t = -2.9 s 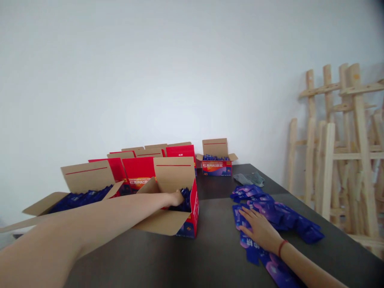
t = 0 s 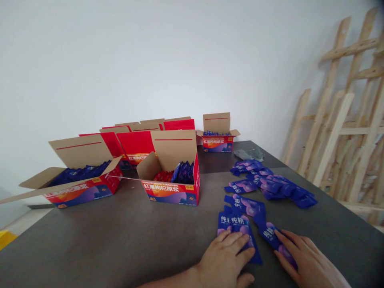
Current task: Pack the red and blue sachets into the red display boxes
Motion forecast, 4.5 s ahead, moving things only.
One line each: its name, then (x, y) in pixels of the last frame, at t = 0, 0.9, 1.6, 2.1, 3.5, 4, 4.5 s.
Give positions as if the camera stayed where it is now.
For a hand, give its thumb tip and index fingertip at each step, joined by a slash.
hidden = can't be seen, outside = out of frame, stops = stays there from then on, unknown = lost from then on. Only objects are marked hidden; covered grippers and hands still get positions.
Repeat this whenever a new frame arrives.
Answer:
bunch of blue sachets: (245, 232) (242, 234) (240, 236) (243, 238) (241, 241) (239, 221) (234, 228)
left hand: (258, 285)/(257, 252) outside/(267, 271) (259, 283)/(263, 257) outside/(276, 278) (250, 244)/(241, 231) (240, 235)/(229, 201) (246, 253)/(228, 207)
right hand: (277, 252)/(274, 235) (265, 230)/(254, 219) (269, 235)/(263, 220) (285, 256)/(269, 249) (254, 254)/(251, 238) (244, 229)/(247, 204) (231, 241)/(234, 214)

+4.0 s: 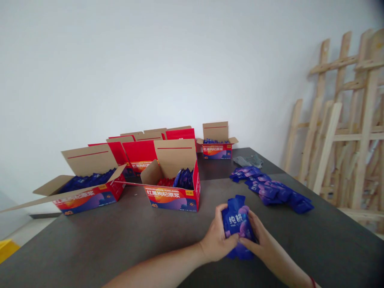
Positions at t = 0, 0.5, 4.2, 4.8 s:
bunch of blue sachets: (238, 226) (233, 233) (178, 179) (176, 178)
left hand: (238, 239)/(227, 206) (243, 256)/(226, 212) (181, 173)/(179, 171) (182, 170)/(180, 168)
right hand: (243, 235)/(246, 209) (230, 246)/(233, 219) (249, 193)/(251, 188) (253, 194)/(251, 188)

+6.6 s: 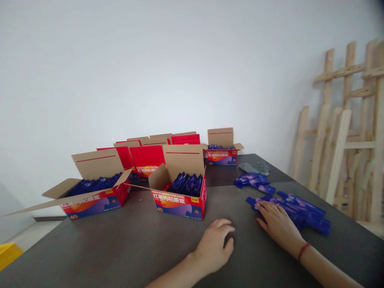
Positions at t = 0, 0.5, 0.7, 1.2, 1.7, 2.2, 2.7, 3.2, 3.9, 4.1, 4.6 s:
bunch of blue sachets: (275, 210) (275, 209) (272, 212) (248, 238) (248, 243) (253, 244) (254, 242) (257, 239) (260, 241) (255, 239) (253, 234)
left hand: (231, 241)/(237, 232) (262, 233)/(261, 214) (267, 232)/(258, 205) (276, 275)/(259, 239) (264, 254)/(244, 223) (245, 242)/(239, 215) (272, 266)/(251, 224) (263, 254)/(247, 222) (265, 256)/(250, 226) (262, 256)/(247, 222) (260, 261)/(266, 238)
right hand: (259, 216)/(255, 206) (268, 219)/(260, 209) (271, 230)/(256, 208) (274, 237)/(268, 217) (271, 230)/(264, 217) (264, 266)/(257, 243) (285, 221)/(280, 207) (269, 241)/(269, 232) (285, 240)/(281, 228) (272, 249)/(262, 236) (270, 256)/(260, 238)

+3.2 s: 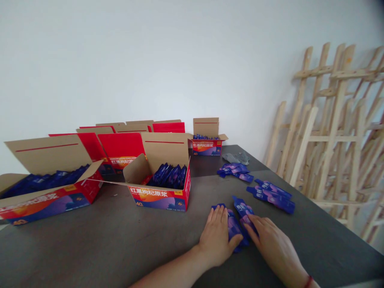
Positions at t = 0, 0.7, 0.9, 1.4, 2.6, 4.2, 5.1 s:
left hand: (242, 238)/(228, 211) (243, 240)/(231, 213) (241, 240)/(228, 210) (239, 246)/(245, 223) (245, 256)/(248, 223) (210, 209)/(208, 197) unknown
right hand: (247, 225)/(247, 218) (260, 223)/(256, 212) (249, 232)/(241, 222) (247, 238)/(239, 224) (265, 253)/(248, 234) (247, 250)/(247, 225) (244, 238)/(248, 216)

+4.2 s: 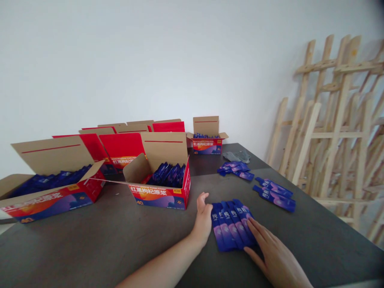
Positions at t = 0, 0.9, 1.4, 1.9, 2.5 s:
bunch of blue sachets: (232, 226) (230, 221) (237, 216) (238, 219) (235, 206)
right hand: (245, 247)/(246, 223) (243, 235)/(247, 214) unknown

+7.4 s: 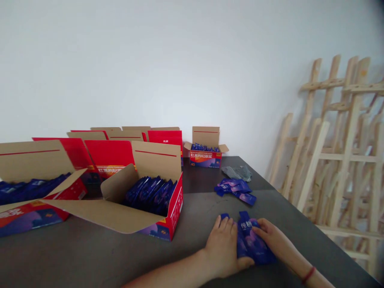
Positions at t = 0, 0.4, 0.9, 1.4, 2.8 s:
bunch of blue sachets: (250, 240) (244, 239) (241, 237) (241, 237) (246, 236)
left hand: (261, 267)/(241, 225) (251, 260)/(236, 222) (243, 254)/(231, 215) (243, 247)/(230, 209) (244, 258)/(236, 214)
right hand: (252, 227)/(251, 229) (261, 234)/(256, 224) (254, 250)/(252, 232) (252, 231)/(249, 219) (271, 264)/(275, 262)

